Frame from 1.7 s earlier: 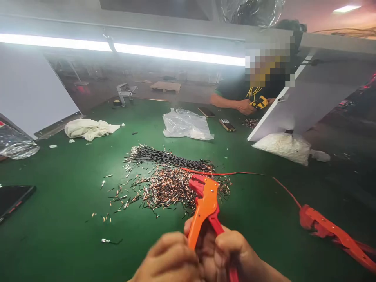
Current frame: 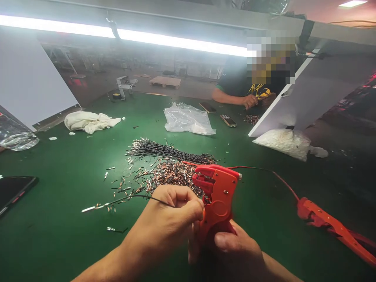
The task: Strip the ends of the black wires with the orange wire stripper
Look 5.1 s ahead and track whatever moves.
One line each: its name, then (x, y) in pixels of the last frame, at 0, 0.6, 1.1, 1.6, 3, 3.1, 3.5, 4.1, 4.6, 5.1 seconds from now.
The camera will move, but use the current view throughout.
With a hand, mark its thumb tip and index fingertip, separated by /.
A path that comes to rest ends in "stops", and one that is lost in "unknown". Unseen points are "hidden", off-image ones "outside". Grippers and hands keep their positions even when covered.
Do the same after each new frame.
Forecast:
orange wire stripper: (218, 206) (219, 202) (215, 206) (213, 206) (229, 190) (231, 191) (233, 192) (229, 205) (224, 216) (220, 220)
black wire with metal terminal: (144, 197) (141, 223) (157, 257) hidden hidden hidden (165, 242) (143, 187) (138, 194) (139, 202)
left hand: (211, 210)/(198, 223) (193, 195)/(185, 219) (189, 198)/(188, 209) (191, 215)/(191, 238) (199, 217)/(203, 233) (201, 220)/(207, 235) (207, 214)/(206, 230) (179, 180)/(179, 183) (173, 181)/(175, 187) (175, 186)/(179, 191)
right hand: (220, 242)/(201, 241) (226, 237)/(204, 234) (223, 243)/(199, 241) (219, 239)/(201, 249) (215, 209)/(210, 205) (213, 212)/(210, 207) (215, 216)/(212, 210) (228, 250)/(215, 238) (221, 263)/(205, 255) (214, 277)/(204, 262)

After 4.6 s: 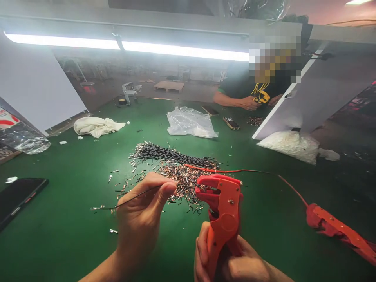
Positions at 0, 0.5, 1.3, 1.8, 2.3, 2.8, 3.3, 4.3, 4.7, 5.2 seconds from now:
black wire with metal terminal: (138, 196) (140, 204) (145, 208) (146, 209) (145, 208) (148, 205) (145, 206) (137, 218) (137, 218) (143, 208)
left hand: (172, 184)/(174, 190) (175, 189)/(178, 194) (185, 195)/(188, 201) (184, 196)/(188, 202) (181, 194)/(184, 208) (180, 189)/(182, 210) (181, 190)/(182, 208) (182, 199)/(185, 214) (183, 200)/(185, 217) (184, 192)/(184, 207)
right hand: (221, 269)/(205, 261) outside/(204, 268) (212, 278)/(207, 273) (219, 271)/(223, 271) (223, 252)/(222, 268) (223, 247)/(216, 258) (224, 244)/(213, 269) (224, 251)/(216, 267) (224, 257)/(228, 274) (225, 250)/(221, 265)

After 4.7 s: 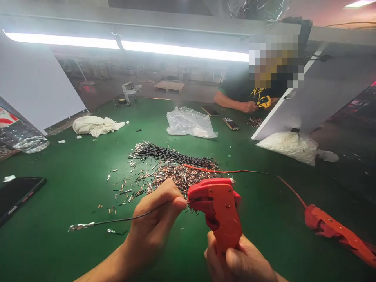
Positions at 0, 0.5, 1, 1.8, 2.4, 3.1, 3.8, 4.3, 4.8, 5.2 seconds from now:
orange wire stripper: (226, 221) (224, 218) (229, 202) (223, 223) (224, 221) (224, 220) (217, 214) (212, 210) (209, 172) (188, 168)
black wire with metal terminal: (134, 218) (140, 209) (137, 226) (133, 210) (139, 211) (137, 216) (140, 212) (139, 194) (131, 210) (125, 222)
left hand: (181, 200)/(182, 217) (181, 192)/(182, 207) (184, 201)/(186, 212) (182, 197)/(183, 211) (180, 198)/(181, 209) (180, 198)/(182, 208) (179, 197)/(182, 206) (178, 185)/(174, 198) (148, 184)/(146, 195) (151, 194)/(152, 202)
right hand: (221, 258)/(225, 275) (223, 251)/(218, 266) (226, 226)/(213, 228) (224, 271)/(206, 273) (223, 267)/(199, 254) (221, 260)/(207, 269) unknown

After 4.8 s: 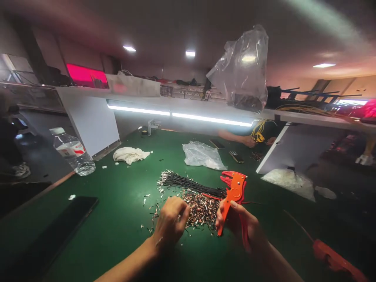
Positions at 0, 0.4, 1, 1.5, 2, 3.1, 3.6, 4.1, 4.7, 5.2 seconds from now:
orange wire stripper: (233, 199) (217, 195) (254, 204) (250, 206) (255, 202) (221, 216) (221, 212) (221, 207) (246, 214) (237, 220)
black wire with metal terminal: (178, 226) (172, 236) (201, 215) (202, 222) hidden hidden hidden hidden hidden hidden
left hand: (187, 206)/(186, 215) (189, 215)/(190, 221) (226, 214)/(222, 222) (225, 217)/(222, 227) outside/(265, 277) (219, 231)/(226, 243) (217, 227)/(222, 240) (219, 224)/(221, 239) (207, 204)/(214, 202) (204, 205)/(212, 203)
right hand: (230, 200)/(222, 209) (207, 207)/(204, 208) (239, 217)/(237, 215) (237, 219)/(236, 217) (242, 212)/(241, 209) (226, 223)/(225, 218) (226, 219)/(226, 216) (226, 216)/(226, 214) (251, 240)/(241, 235) (247, 249)/(237, 248)

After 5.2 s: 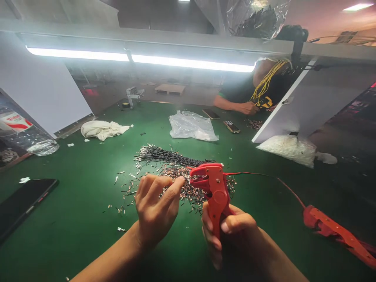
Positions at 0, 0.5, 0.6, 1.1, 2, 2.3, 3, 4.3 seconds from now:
orange wire stripper: (217, 197) (216, 199) (215, 200) (217, 202) (216, 199) (214, 199) (216, 194) (231, 184)
left hand: (176, 183)/(184, 181) (176, 189)/(184, 186) (177, 191)/(185, 187) (177, 191)/(188, 190) (176, 184)/(186, 185) (176, 184)/(187, 182) (176, 181)/(183, 178) (190, 205)/(198, 201)
right hand: (225, 231)/(212, 230) (222, 229)/(210, 231) (222, 231)/(210, 232) (224, 232)/(210, 238) (218, 220)/(208, 223) (214, 217)/(205, 228) (221, 215)/(205, 222) (210, 199)/(211, 194)

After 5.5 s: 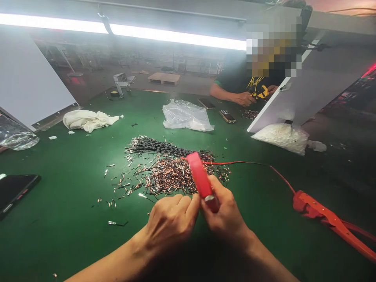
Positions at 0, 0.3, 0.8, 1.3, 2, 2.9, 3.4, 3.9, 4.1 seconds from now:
orange wire stripper: (203, 183) (195, 191) (218, 168) (212, 173) (220, 170) (216, 174) (217, 174) (221, 174) (223, 176)
black wire with metal terminal: (152, 201) (154, 205) hidden hidden hidden hidden hidden (204, 197) (202, 197)
left hand: (193, 205)/(194, 213) (190, 210)/(195, 221) (186, 194)/(192, 192) (186, 191)/(190, 193) (186, 194)/(191, 199) (179, 209)/(182, 213) unknown
right hand: (199, 199)/(198, 193) (199, 199)/(196, 191) (211, 180)/(210, 177) (198, 188)/(198, 188) (201, 186)/(203, 184) (211, 206)/(200, 182) (214, 206)/(203, 183) (212, 212)/(206, 184) (214, 211)/(205, 180)

